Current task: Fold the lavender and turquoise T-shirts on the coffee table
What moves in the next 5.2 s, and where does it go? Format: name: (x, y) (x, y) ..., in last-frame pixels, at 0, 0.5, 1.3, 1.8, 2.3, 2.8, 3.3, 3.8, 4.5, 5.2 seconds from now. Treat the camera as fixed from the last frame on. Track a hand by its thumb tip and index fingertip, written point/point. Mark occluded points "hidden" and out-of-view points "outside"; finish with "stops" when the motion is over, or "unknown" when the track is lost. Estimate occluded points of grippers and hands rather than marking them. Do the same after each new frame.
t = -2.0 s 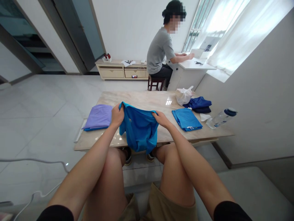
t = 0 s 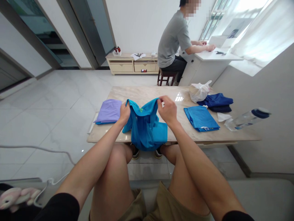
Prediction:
turquoise T-shirt with white print: (145, 126) (156, 129) (148, 148) (159, 211) (140, 204) (145, 183) (147, 186) (142, 162) (136, 147) (150, 115)
left hand: (130, 99)/(131, 105) (137, 125)/(130, 126) (29, 146)/(45, 134) (22, 197)/(32, 193) outside/(30, 219) (86, 212)/(95, 199) (100, 202)/(107, 197) (93, 157)/(92, 161) (43, 137)/(48, 138) (117, 93)/(115, 96)
right hand: (158, 100)/(157, 102) (189, 98)/(186, 102) (292, 126)/(266, 112) outside (262, 207)/(248, 186) (195, 194)/(190, 185) (197, 208)/(189, 201) (200, 147)/(198, 144) (224, 130)/(219, 120) (178, 81)/(181, 84)

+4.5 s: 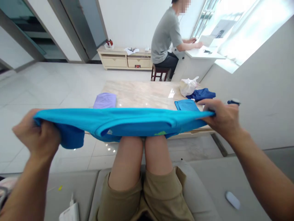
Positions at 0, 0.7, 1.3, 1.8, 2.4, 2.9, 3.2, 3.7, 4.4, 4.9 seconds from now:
turquoise T-shirt with white print: (131, 124) (144, 106) (142, 115) (144, 116) (145, 113) (145, 110) (144, 107) (144, 111) (145, 112) (145, 114)
left hand: (47, 117)/(50, 119) (112, 86)/(109, 88) (136, 113)/(134, 107) (137, 117)/(135, 111) (137, 102)/(136, 98) (138, 94)/(136, 93) (134, 111)/(132, 105) (131, 125)/(130, 120) (133, 115)/(131, 109) (131, 125)/(130, 118)
right hand: (199, 109)/(197, 103) (169, 75)/(172, 78) (152, 111)/(154, 106) (155, 115)/(157, 111) (155, 101)/(157, 97) (155, 94)/(157, 91) (155, 111)/(157, 105) (158, 125)/(160, 119) (158, 115)/(161, 109) (160, 125)/(162, 118)

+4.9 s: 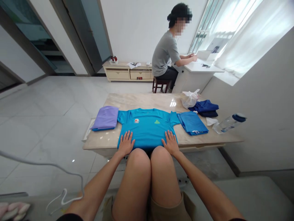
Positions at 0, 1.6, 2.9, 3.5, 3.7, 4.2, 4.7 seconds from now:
left hand: (134, 140)/(132, 132) (135, 134)/(134, 127) (133, 133)/(134, 128) (133, 133)/(134, 128) (133, 133)/(134, 128) (133, 134)/(134, 128) (137, 130)/(137, 123)
right hand: (163, 139)/(165, 132) (165, 131)/(166, 126) (180, 116)/(182, 117) (169, 113)/(172, 112) (155, 113)/(157, 112) (157, 123)/(157, 118) (158, 122)/(160, 117)

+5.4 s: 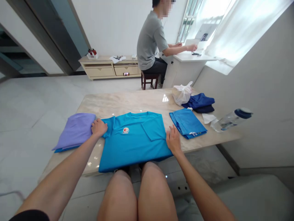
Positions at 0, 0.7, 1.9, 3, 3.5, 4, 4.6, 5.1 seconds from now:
turquoise T-shirt with white print: (136, 140) (139, 140) (139, 138) (139, 138) (139, 138) (140, 137) (137, 148) (137, 148)
left hand: (106, 124)/(99, 121) (121, 126)/(122, 123) (136, 129)/(135, 129) (132, 135)/(135, 128) (131, 135)/(135, 127) (135, 135)/(137, 127) (126, 154)/(130, 145) (118, 137)/(116, 128)
right hand: (168, 132)/(168, 126) (166, 134)/(165, 129) (167, 134)/(165, 129) (166, 133)/(164, 129) (150, 139)/(146, 130) (147, 137)/(144, 128) (151, 150)/(146, 143) (157, 135)/(154, 126)

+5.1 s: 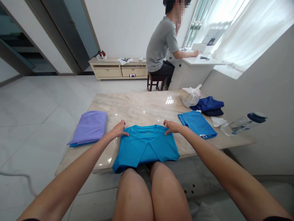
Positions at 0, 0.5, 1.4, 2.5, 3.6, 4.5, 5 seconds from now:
turquoise T-shirt with white print: (147, 146) (147, 147) (140, 116) (140, 133) (141, 143) stops
left hand: (128, 135)/(126, 126) (131, 136)/(129, 135) (120, 89)/(114, 90) (117, 146)/(121, 140) (126, 208)/(131, 180) outside/(127, 213) outside/(127, 213)
right hand: (166, 135)/(163, 126) (166, 133)/(166, 129) (158, 86)/(161, 87) (168, 141)/(166, 137) (166, 177)/(155, 172) outside/(172, 212) outside/(172, 213)

